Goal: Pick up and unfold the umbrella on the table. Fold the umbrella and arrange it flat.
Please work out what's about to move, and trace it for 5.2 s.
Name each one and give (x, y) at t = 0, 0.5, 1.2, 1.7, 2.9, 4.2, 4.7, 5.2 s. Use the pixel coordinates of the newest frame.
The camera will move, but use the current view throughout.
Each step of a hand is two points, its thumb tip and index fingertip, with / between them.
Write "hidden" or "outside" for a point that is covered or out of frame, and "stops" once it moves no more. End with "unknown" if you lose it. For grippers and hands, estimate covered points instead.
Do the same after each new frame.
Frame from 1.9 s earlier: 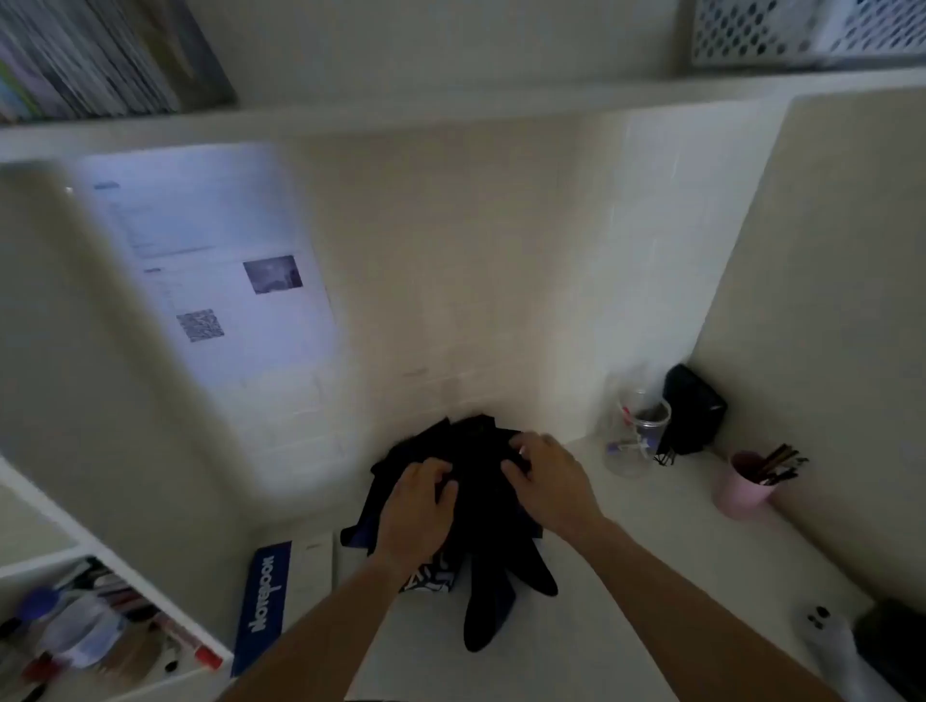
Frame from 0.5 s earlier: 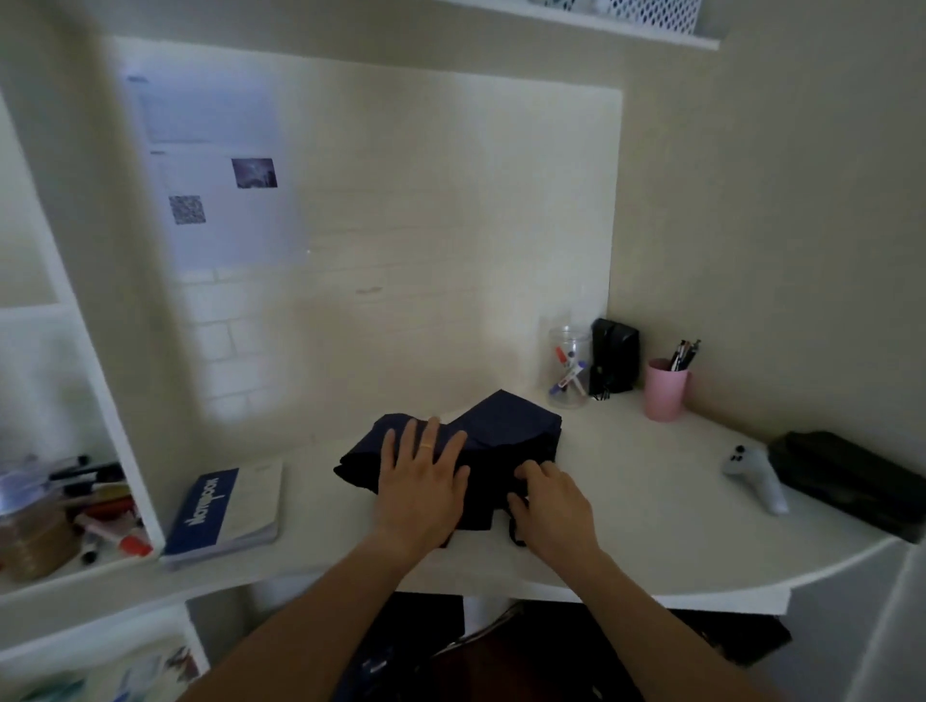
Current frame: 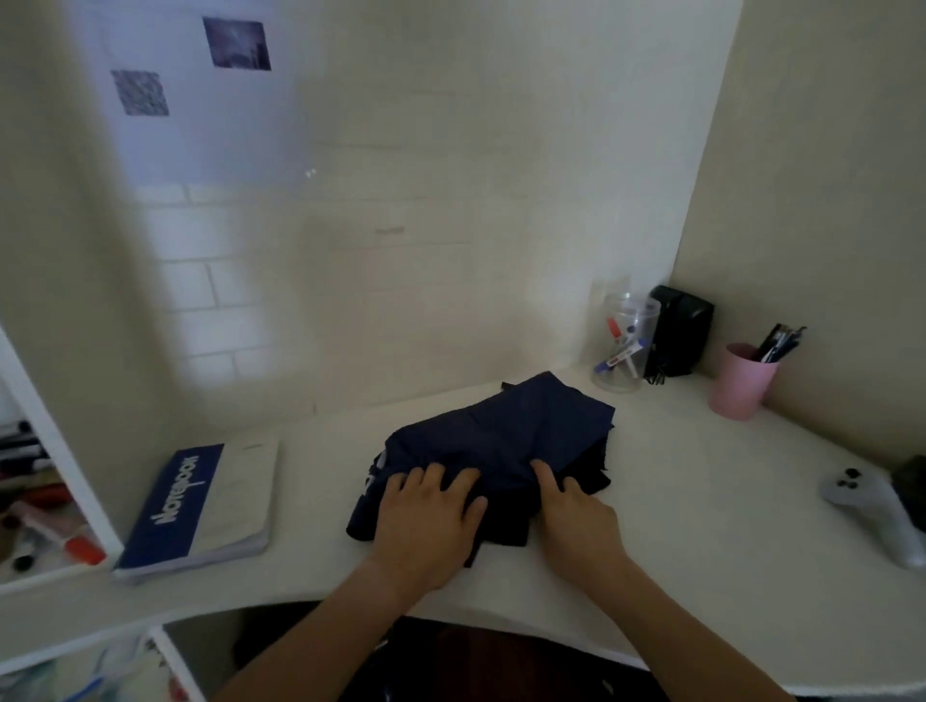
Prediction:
navy folding umbrella: (492, 456) (535, 235) (636, 133) (583, 184) (425, 497) (444, 399) (438, 357) (416, 401)
left hand: (479, 502)/(468, 486) (428, 250)/(397, 178) (340, 144)/(344, 122) (333, 188)/(350, 236) (377, 445)/(382, 454) (412, 380)/(447, 395) (422, 386)/(409, 316) (397, 436)/(427, 378)
right hand: (538, 505)/(537, 448) (564, 313)/(579, 298) (653, 277)/(617, 281) (658, 290)/(629, 294) (457, 398)/(476, 391) (489, 350)/(457, 366) (538, 357)/(526, 353) (474, 460)/(474, 454)

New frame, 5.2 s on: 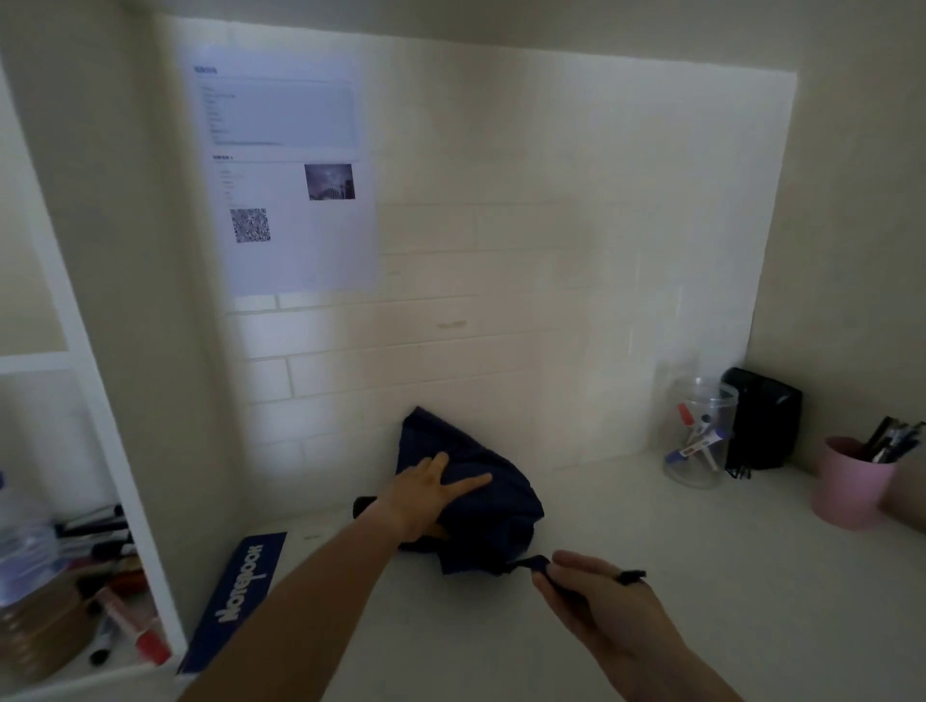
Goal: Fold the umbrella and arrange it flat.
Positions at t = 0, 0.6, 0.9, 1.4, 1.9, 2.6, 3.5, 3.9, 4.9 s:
navy folding umbrella: (477, 499) (467, 546) (461, 579) (463, 569) (473, 566) (530, 574) (530, 578) (529, 583) (531, 586)
left hand: (456, 534)/(487, 471) (463, 658)/(464, 657) outside (443, 635)/(445, 574) (452, 607)/(464, 570) outside/(526, 592) outside/(500, 599) (500, 604)/(452, 524) (509, 661)/(513, 608)
right hand: (542, 577)/(542, 569) outside outside (506, 623)/(484, 539) (492, 520)/(492, 500) outside/(545, 607) outside/(537, 638) (584, 607)/(593, 540) (604, 698)/(580, 682)

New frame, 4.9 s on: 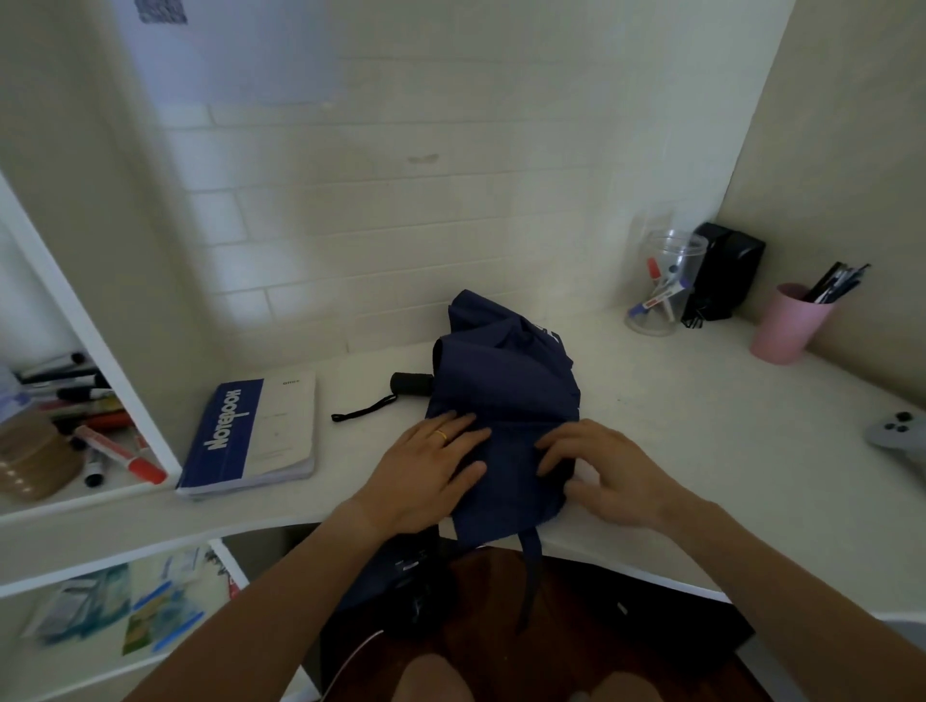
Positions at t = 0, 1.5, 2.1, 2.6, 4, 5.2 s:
left hand: (483, 462)/(486, 426) (463, 481)/(446, 427) (432, 471)/(462, 433) (421, 462)/(447, 450) (497, 503)/(498, 462) (471, 498)/(485, 444)
right hand: (563, 481)/(543, 474) (555, 452)/(542, 387) (577, 491)/(572, 494) (521, 458)/(502, 437) (539, 487)/(516, 437) (536, 362)/(543, 343)

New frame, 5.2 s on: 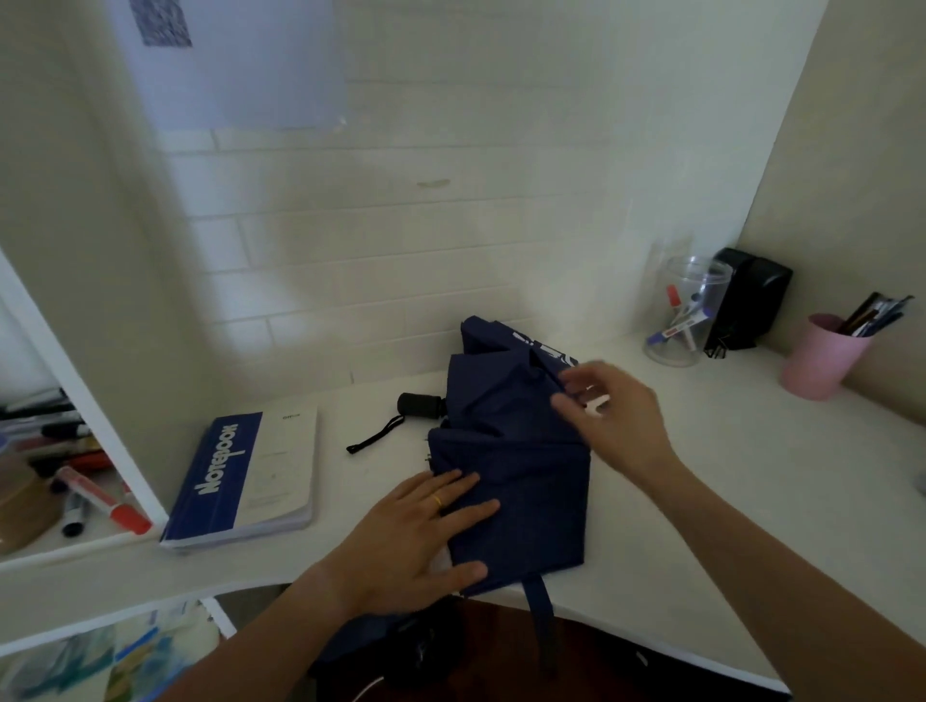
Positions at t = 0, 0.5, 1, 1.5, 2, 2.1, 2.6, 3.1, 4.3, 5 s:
navy folding umbrella: (514, 446) (513, 443) (515, 446) (517, 445) (518, 448) (517, 446) (514, 455) (511, 460) stops
left hand: (485, 559)/(499, 495) (475, 378)/(460, 382) (478, 379)/(482, 373) (469, 414)/(478, 410) (460, 432)/(471, 437) (459, 442)/(467, 452) (459, 492)/(428, 545) (474, 542)/(448, 569) (490, 566)/(499, 504) (488, 567)/(498, 502)
right hand: (556, 403)/(563, 381) (556, 388)/(563, 373) (568, 412)/(570, 387) (579, 421)/(579, 441) (585, 442)/(576, 440) (586, 453)/(583, 445) (585, 499)/(577, 489) (579, 542)/(589, 517) (568, 519)/(559, 481) (569, 469)/(565, 462)

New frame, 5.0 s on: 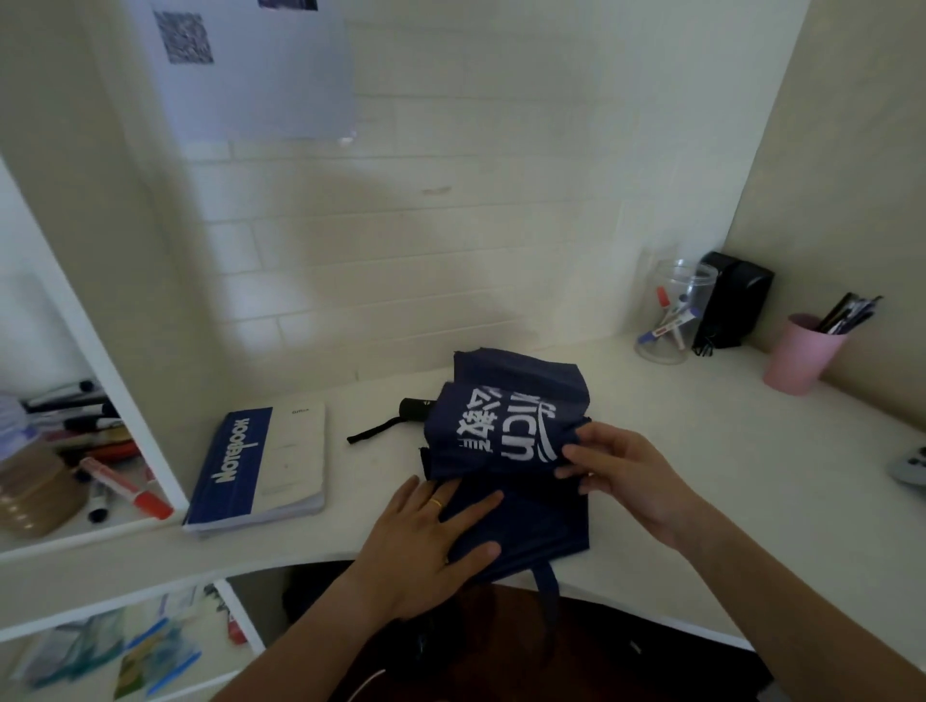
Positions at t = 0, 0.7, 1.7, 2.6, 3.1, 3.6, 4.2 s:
navy folding umbrella: (509, 452) (517, 455) (520, 442) (520, 447) (524, 451) (525, 452) (526, 432)
left hand: (492, 544)/(500, 485) (462, 464)/(434, 454) (457, 476)/(474, 471) (464, 510)/(446, 535) (458, 509)/(441, 533) (466, 520)/(480, 470) (515, 520)/(528, 475)
right hand: (566, 454)/(562, 448) (567, 495)/(560, 483) (570, 461)/(556, 472) (578, 463)/(591, 465) (585, 499)/(562, 483) (569, 521)/(562, 478) (549, 484)/(538, 447)

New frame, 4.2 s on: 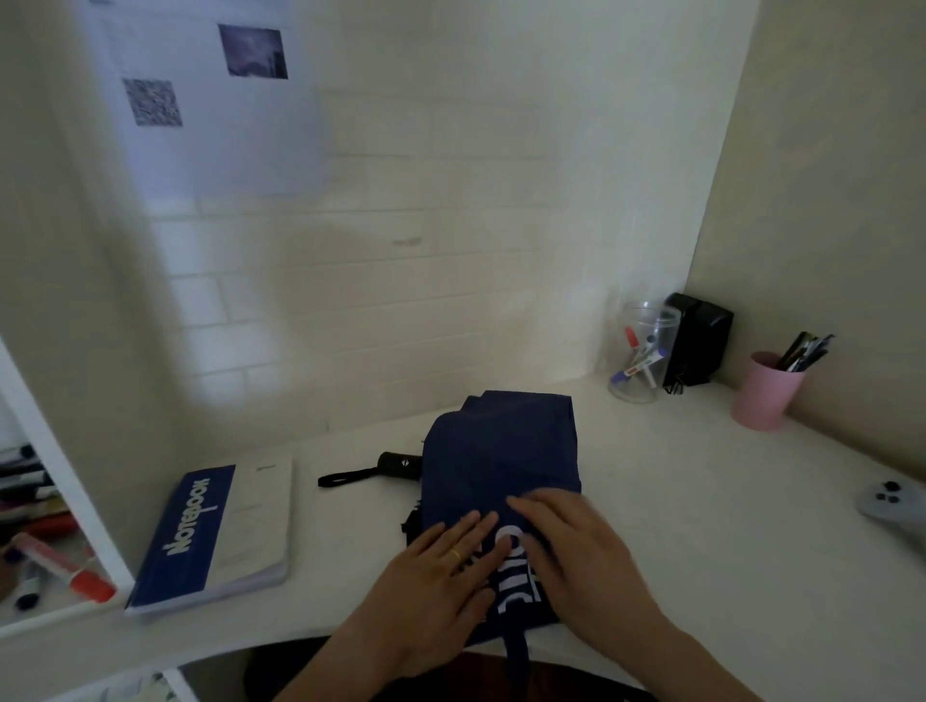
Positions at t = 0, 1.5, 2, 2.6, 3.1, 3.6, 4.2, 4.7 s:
navy folding umbrella: (501, 485) (500, 501) (498, 489) (503, 510) (505, 508) (502, 509) stops
left hand: (492, 581)/(505, 530) (481, 619)/(505, 566) (482, 609)/(498, 563) (469, 564)/(445, 523) (456, 546)/(439, 495) (447, 591)/(456, 565) (460, 615)/(454, 564) (456, 623)/(448, 584)
right hand: (525, 541)/(513, 501) (540, 425)/(558, 437) (538, 429)/(545, 423) (553, 574)/(540, 547) (548, 577)/(539, 549) (548, 547)/(552, 577) (561, 598)/(562, 563) (505, 585)/(492, 526)

